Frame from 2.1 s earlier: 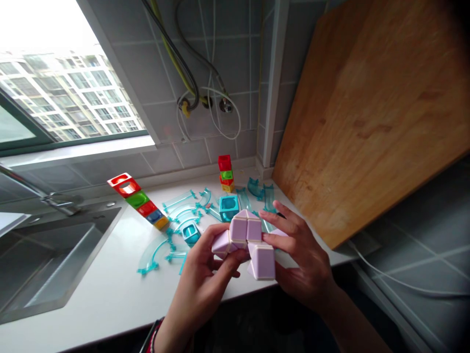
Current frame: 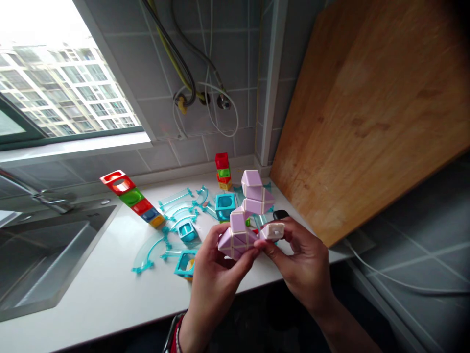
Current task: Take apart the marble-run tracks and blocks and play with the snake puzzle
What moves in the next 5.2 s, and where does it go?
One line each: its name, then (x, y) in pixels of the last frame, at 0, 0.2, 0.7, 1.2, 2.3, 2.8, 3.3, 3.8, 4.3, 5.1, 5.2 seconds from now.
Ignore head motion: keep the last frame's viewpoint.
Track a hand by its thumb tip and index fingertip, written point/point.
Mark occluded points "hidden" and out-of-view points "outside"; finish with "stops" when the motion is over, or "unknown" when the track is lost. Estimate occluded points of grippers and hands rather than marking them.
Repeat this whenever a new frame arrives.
lilac snake puzzle: (248, 220) (245, 219) (252, 221) (254, 222) (248, 223) (248, 225) (253, 231) (245, 227) (246, 233) (249, 235) (251, 236)
left hand: (260, 249)/(241, 231) (253, 248)/(236, 228) (261, 253)/(247, 232) (256, 243)/(247, 231) (248, 243)/(238, 232) (245, 244)/(244, 233) (244, 246)/(249, 234) (251, 250)/(246, 244) (253, 252)/(250, 241) (247, 250)/(254, 234) (251, 253)/(257, 237)
right hand: (256, 241)/(262, 234) (258, 248)/(254, 224) (255, 244)/(258, 235) (260, 234)/(257, 229) (255, 236)/(253, 228) (257, 237)/(249, 234) (256, 238)/(250, 236) (261, 241)/(249, 234) (264, 248)/(248, 236) (278, 243)/(268, 210) (283, 248)/(267, 211)

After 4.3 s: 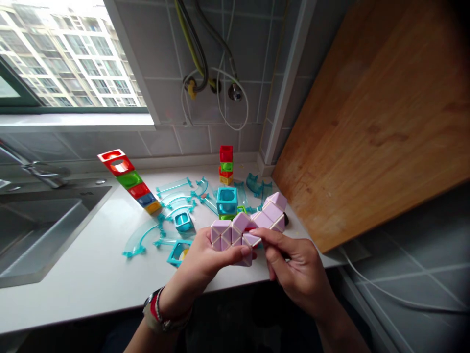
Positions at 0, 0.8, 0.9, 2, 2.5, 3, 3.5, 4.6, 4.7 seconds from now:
lilac snake puzzle: (246, 228) (251, 231) (253, 232) (270, 238) (266, 240) (269, 243) (266, 241) (255, 252) (254, 247)
left hand: (253, 249)/(249, 237) (248, 247)/(255, 230) (252, 249)/(258, 234) (266, 267)/(259, 219) (266, 269)/(260, 221) (258, 264)/(257, 225) (266, 266)/(265, 225) (265, 281)/(262, 247) (260, 270)/(250, 231)
right hand: (263, 246)/(248, 232) (282, 243)/(273, 208) (286, 248)/(272, 208) (295, 266)/(281, 222) (295, 258)/(279, 224) (281, 264)/(269, 235) (297, 239)/(294, 211) (279, 241)/(279, 206) (286, 232)/(285, 207)

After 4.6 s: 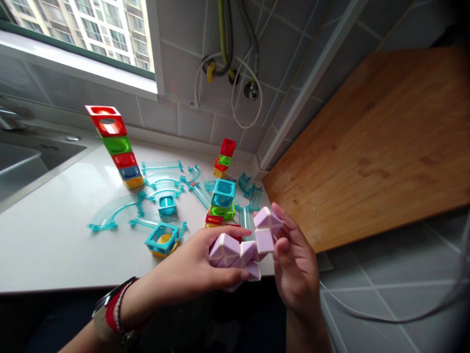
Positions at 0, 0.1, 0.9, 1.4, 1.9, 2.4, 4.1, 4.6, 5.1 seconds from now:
lilac snake puzzle: (246, 248) (245, 243) (232, 212) (234, 216) (233, 212) (240, 218) (223, 261) (213, 250) (214, 252)
left hand: (251, 277)/(251, 245) (249, 265)/(243, 228) (244, 236)/(216, 185) (247, 241)/(212, 190) (248, 243)/(223, 191) (250, 254)/(221, 189) (242, 250)/(249, 227) unknown
right hand: (273, 241)/(276, 209) (280, 234)/(282, 211) (267, 230)/(273, 222) (268, 234)/(278, 226) (269, 246)/(269, 222) (260, 251)/(260, 234) (270, 247)/(272, 231) (266, 248)/(267, 220) (254, 246)/(271, 214)

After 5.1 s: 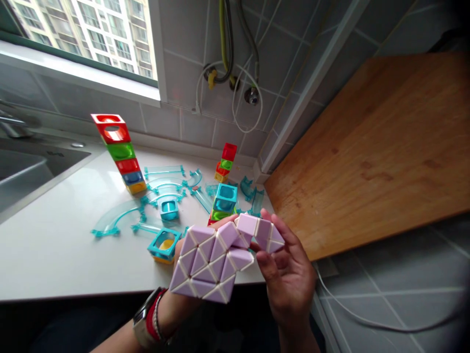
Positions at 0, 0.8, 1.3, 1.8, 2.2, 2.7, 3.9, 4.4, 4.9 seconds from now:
lilac snake puzzle: (217, 259) (219, 280) (211, 284) (220, 268) (223, 274) (222, 282) (221, 286) (223, 282) (224, 287)
right hand: (257, 253)/(274, 220) (262, 248)/(261, 225) (273, 257)/(274, 253) (262, 248)/(261, 234) (262, 251)/(257, 240) (264, 269)/(254, 245) (275, 265)/(266, 243) (276, 245)/(256, 230) (277, 244)/(258, 245)

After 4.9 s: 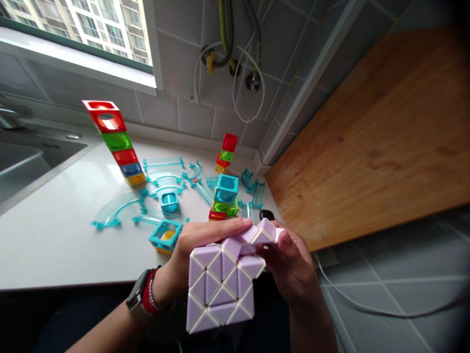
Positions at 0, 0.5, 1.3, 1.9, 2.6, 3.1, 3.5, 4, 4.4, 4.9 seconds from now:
lilac snake puzzle: (226, 276) (237, 272) (231, 260) (229, 256) (233, 263) (231, 262) (226, 266) (220, 254) (221, 259) (219, 281)
left hand: (244, 258)/(251, 224) (242, 258)/(264, 238) (243, 244)/(248, 216) (242, 243)/(246, 214) (243, 248)/(251, 220) (241, 248)/(248, 220) (240, 245)/(248, 222) (233, 235)/(240, 213) (237, 244)/(247, 218) (240, 255)/(258, 229)
right hand: (279, 233)/(260, 234) (297, 239)/(285, 264) (277, 240)/(270, 218) (272, 234)/(270, 217) (269, 230)/(269, 230) (269, 228)/(264, 222) (283, 220)/(273, 205) (275, 235)/(273, 204) (268, 240)/(279, 217) (272, 243)/(269, 216)

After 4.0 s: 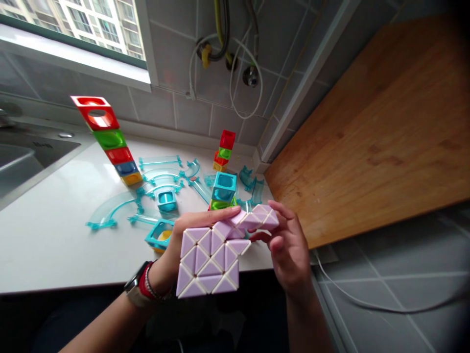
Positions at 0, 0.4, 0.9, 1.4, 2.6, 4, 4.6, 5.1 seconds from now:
lilac snake puzzle: (217, 254) (218, 259) (216, 281) (223, 290) (224, 221) (193, 245) outside (31, 176)
left hand: (231, 234)/(237, 211) (234, 243)/(244, 217) (238, 255)/(256, 227) (244, 258)/(262, 231) (233, 235)/(245, 234) (156, 290)/(182, 237) outside/(23, 268) (62, 198)/(50, 188)
right hand: (274, 234)/(271, 201) (267, 239)/(278, 215) (270, 242)/(267, 214) (283, 242)/(273, 225) (277, 234)/(261, 214) (189, 300)/(196, 282) outside/(201, 303) (182, 298)/(178, 284)

